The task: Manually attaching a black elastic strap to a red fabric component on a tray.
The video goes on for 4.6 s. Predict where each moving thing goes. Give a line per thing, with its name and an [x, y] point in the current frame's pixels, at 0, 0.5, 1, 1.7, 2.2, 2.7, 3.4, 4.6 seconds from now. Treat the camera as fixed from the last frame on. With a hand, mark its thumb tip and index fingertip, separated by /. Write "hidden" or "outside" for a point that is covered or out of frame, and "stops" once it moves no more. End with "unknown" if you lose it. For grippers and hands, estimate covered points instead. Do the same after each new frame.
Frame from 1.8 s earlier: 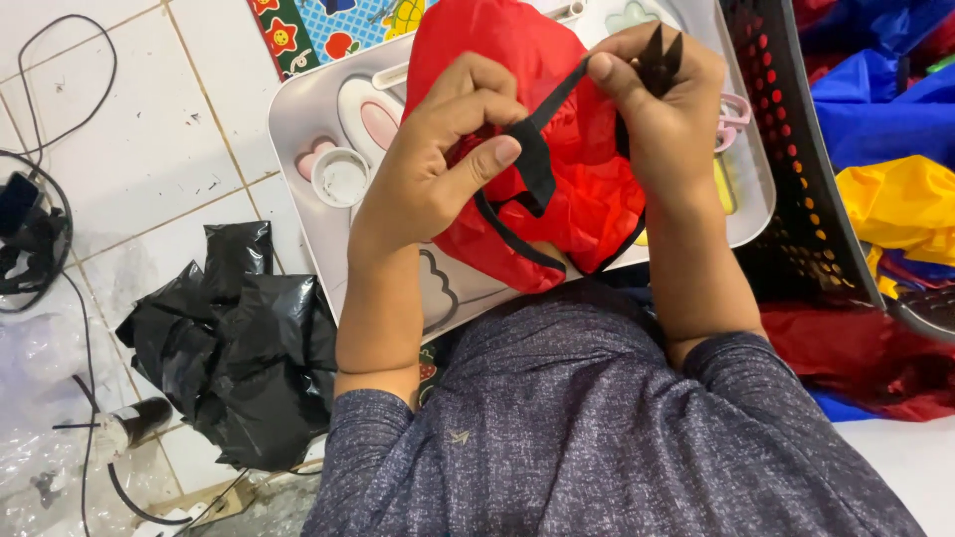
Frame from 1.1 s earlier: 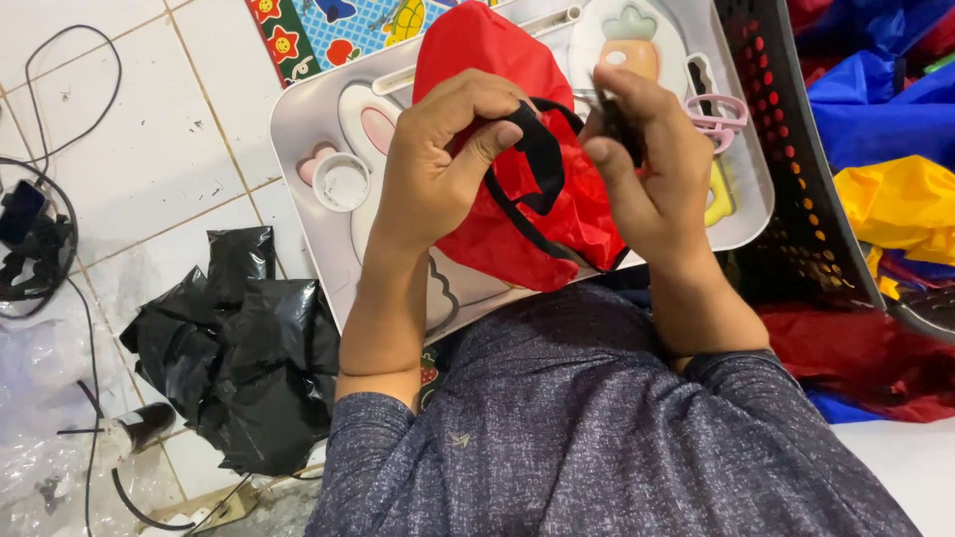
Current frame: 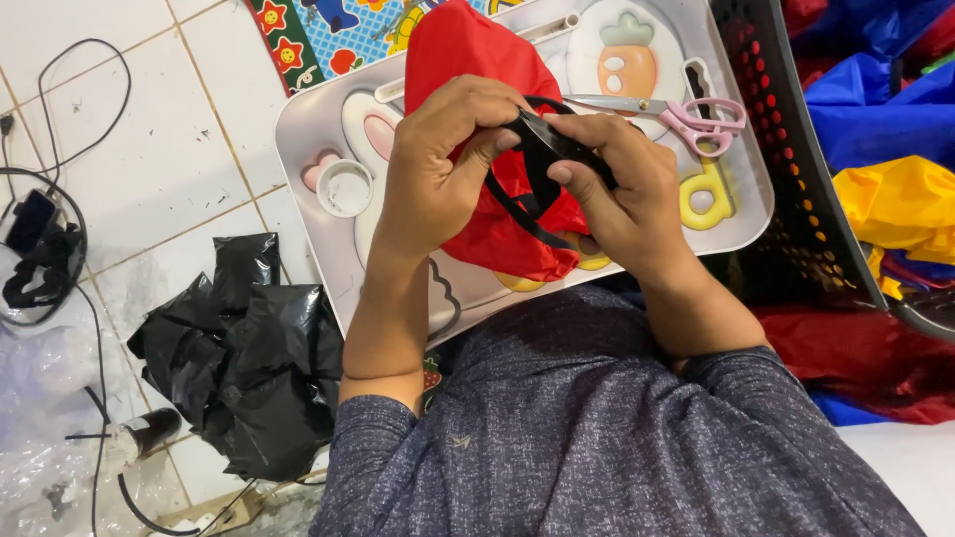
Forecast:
black thread snips: [564, 146] [600, 131] [566, 144] [571, 149] [574, 154] [575, 150] [599, 134] [570, 135]
left hand: [517, 126]/[520, 128] [516, 125]/[522, 127] [518, 132]/[528, 133] [518, 143]/[531, 143] [521, 146]/[534, 146] [521, 145]/[531, 144] [524, 134]/[535, 127] [518, 133]/[531, 113]
right hand: [555, 160]/[554, 124] [587, 150]/[596, 107] [557, 160]/[559, 126] [562, 167]/[559, 128] [562, 168]/[561, 133] [562, 168]/[568, 128] [588, 148]/[596, 112] [556, 140]/[565, 97]

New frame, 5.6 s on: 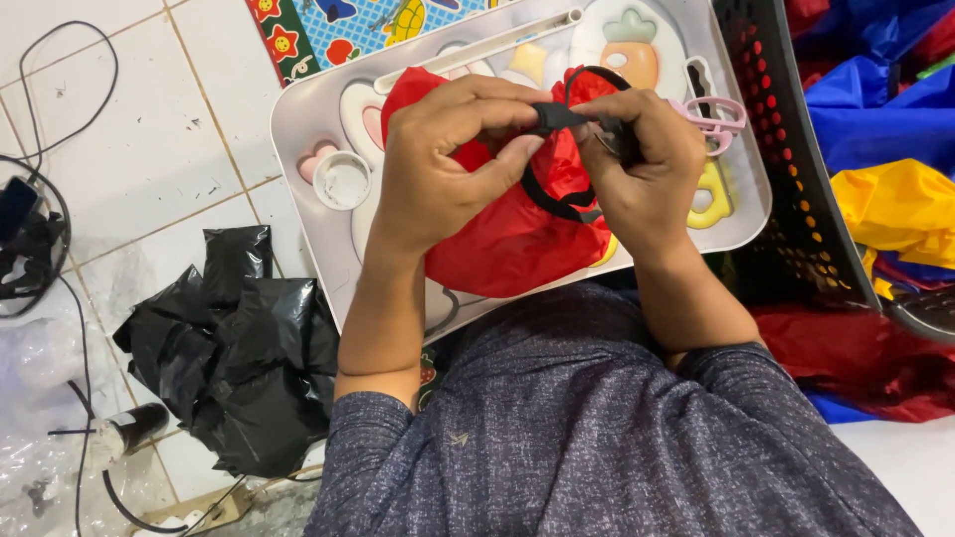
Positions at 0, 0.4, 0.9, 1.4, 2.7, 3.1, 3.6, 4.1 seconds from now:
red fabric cover with black elastic trim: [510, 186] [506, 186] [505, 186] [505, 185] [497, 166] [518, 118] [533, 122] [513, 130]
black thread snips: [612, 137] [578, 137] [572, 135] [571, 135] [633, 145] [625, 184] [639, 186] [629, 120]
left hand: [534, 132]/[541, 116] [521, 117]/[526, 103] [520, 121]/[528, 112] [521, 124]/[525, 118] [503, 127]/[518, 124] [544, 145]/[541, 149] [558, 172]/[548, 149] [518, 133]/[504, 133]
right hand: [581, 119]/[579, 116] [565, 153]/[577, 110] [562, 156]/[575, 114] [563, 149]/[575, 118] [575, 146]/[599, 92] [581, 125]/[594, 151] [595, 124]/[610, 155] [615, 157]/[607, 84]

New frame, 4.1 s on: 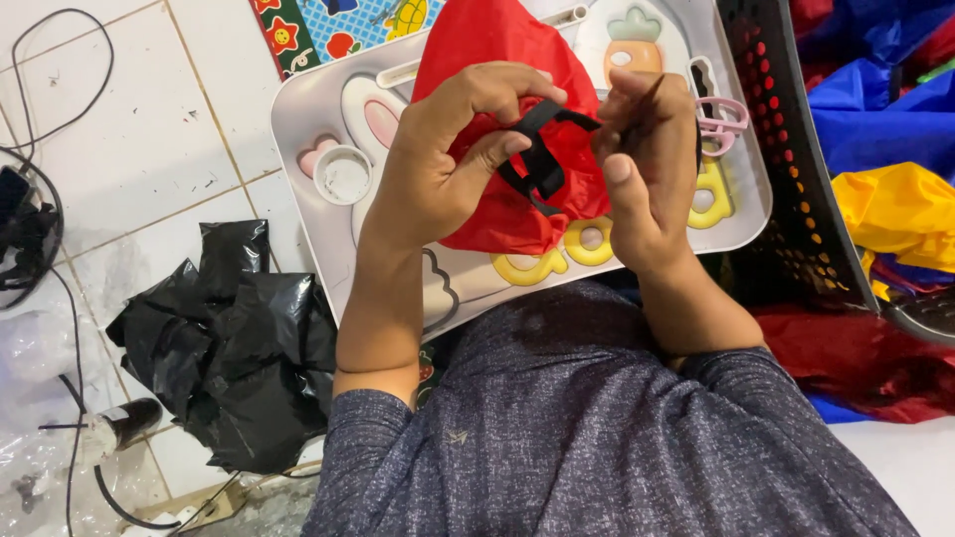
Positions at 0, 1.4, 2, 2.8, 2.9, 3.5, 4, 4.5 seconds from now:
red fabric cover with black elastic trim: [522, 127] [494, 126] [490, 136] stops
black thread snips: [639, 119] [588, 142] [592, 136] [589, 139] [589, 139] [574, 138] [606, 135] [596, 140]
left hand: [527, 130]/[513, 130] [527, 130]/[530, 153] [541, 144]/[525, 132] [533, 127]/[526, 125] [531, 125]/[524, 125] [533, 131]/[524, 128] [521, 136]/[528, 133] [526, 145]/[537, 140]
right hand: [624, 156]/[616, 83] [585, 173]/[594, 119] [588, 155]/[595, 111] [581, 162]/[590, 114] [580, 158]/[589, 114] [586, 153]/[584, 122] [606, 154]/[610, 113] [601, 161]/[601, 121]

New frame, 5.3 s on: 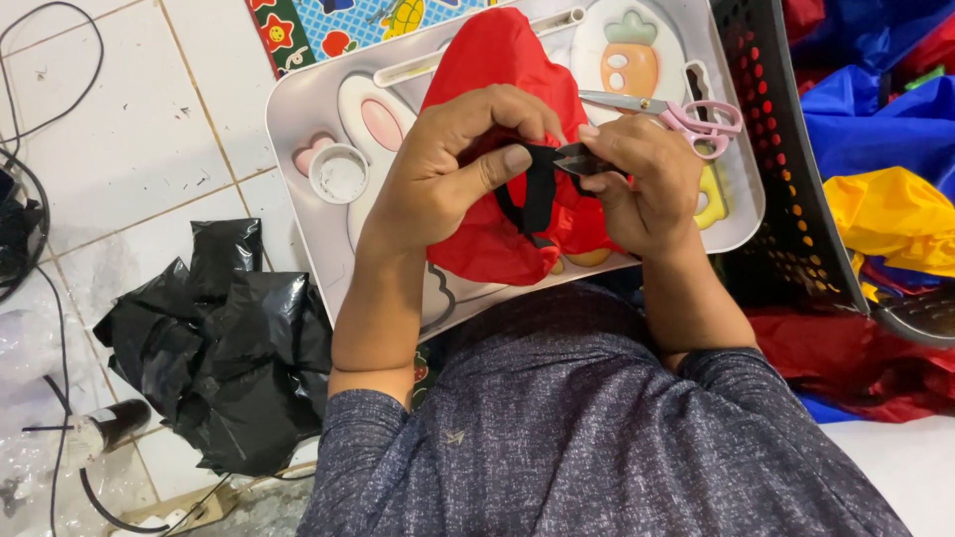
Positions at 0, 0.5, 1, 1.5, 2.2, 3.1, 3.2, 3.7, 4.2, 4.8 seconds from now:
red fabric cover with black elastic trim: [510, 149] [516, 148] [516, 150] [509, 153] [509, 156] [528, 151] [541, 137] [555, 81] [535, 95] [516, 94]
black thread snips: [586, 163] [627, 137] [630, 147] [586, 141] [621, 116] [634, 156] [644, 152] [631, 172] [607, 140] [592, 119]
left hand: [534, 149]/[537, 146] [537, 151]/[526, 146] [558, 165]/[544, 144] [540, 139]/[534, 124] [541, 122]/[534, 108] [559, 155]/[531, 121] [540, 155]/[525, 120] [492, 73]/[463, 143] [525, 85]/[525, 82] [505, 78]/[509, 78]
right hand: [593, 174]/[587, 139] [623, 157]/[633, 114] [597, 125]/[593, 117] [576, 157]/[598, 117] [620, 140]/[623, 105] [602, 113]/[610, 116] [619, 105]/[625, 110] [621, 109]/[631, 126] [565, 138]/[602, 98] [574, 134]/[599, 101]

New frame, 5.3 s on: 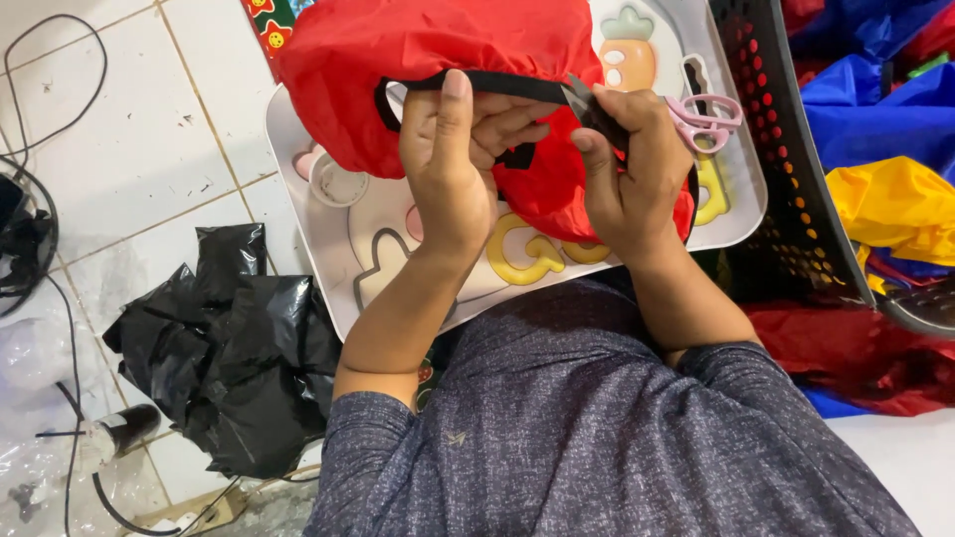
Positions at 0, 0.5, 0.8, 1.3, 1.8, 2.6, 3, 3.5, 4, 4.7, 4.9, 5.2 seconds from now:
red fabric cover with black elastic trim: [500, 90] [481, 95] [477, 101] [493, 104] [485, 105] [483, 105] [483, 102] [482, 102] [481, 103] [493, 112] [491, 110] [482, 98]
black thread snips: [597, 116] [636, 80] [628, 50] [643, 56] [580, 117] [568, 116] [565, 118] [561, 118] [564, 118] [629, 101] [594, 124] [603, 103]
left hand: [457, 78]/[490, 82] [539, 111]/[553, 108] [566, 130]/[564, 101] [531, 102]/[527, 83] [519, 109]/[510, 97] [517, 111]/[508, 104] [517, 108]/[514, 107] [512, 109]/[510, 101] [504, 102]/[505, 98] [494, 85]/[520, 99] [489, 84]/[498, 128] [519, 122]/[531, 123]
right hand: [583, 134]/[603, 97] [604, 91]/[649, 53] [597, 65]/[637, 45] [642, 81]/[651, 50] [572, 136]/[585, 94] [567, 126]/[581, 94] [568, 130]/[585, 91] [568, 117]/[577, 93] [565, 133]/[581, 91] [634, 123]/[612, 143] [528, 135]/[574, 93] [571, 70]/[574, 72]

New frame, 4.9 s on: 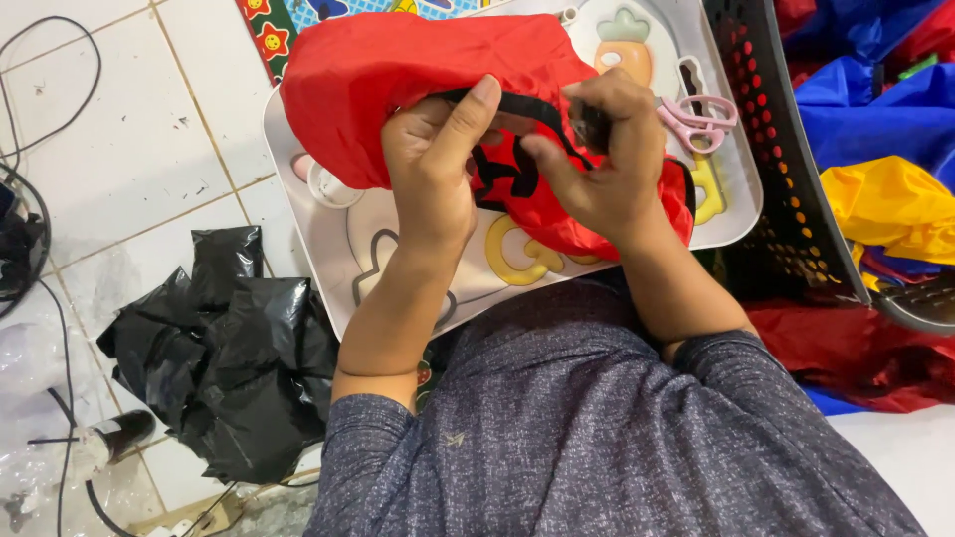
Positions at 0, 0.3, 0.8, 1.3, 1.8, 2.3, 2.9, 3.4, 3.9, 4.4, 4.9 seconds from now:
red fabric cover with black elastic trim: [492, 112] [482, 100] [507, 111] [515, 148] [506, 153] [500, 153] [526, 155] [543, 165] [544, 168] [543, 162] [535, 167]
black thread snips: [594, 127] [602, 106] [609, 145] [591, 107] [588, 116] [580, 120] [610, 127] [612, 116] [640, 88] [640, 66] [623, 140]
left hand: [491, 86]/[499, 130] [520, 124]/[532, 125] [509, 94]/[505, 97] [525, 107]/[530, 80] [529, 103]/[517, 92] [519, 88]/[524, 85] [519, 119]/[523, 98] [519, 107]/[534, 122] [528, 105]/[538, 123] [519, 129]/[534, 128] [516, 122]/[531, 112]
right hand: [529, 137]/[575, 96] [571, 73]/[573, 75] [578, 104]/[582, 100] [544, 107]/[546, 100] [566, 134]/[584, 82] [570, 131]/[576, 100] [543, 114]/[570, 104] [547, 115]/[564, 110] [586, 92]/[586, 94] [590, 78]/[589, 81] [550, 128]/[569, 88]

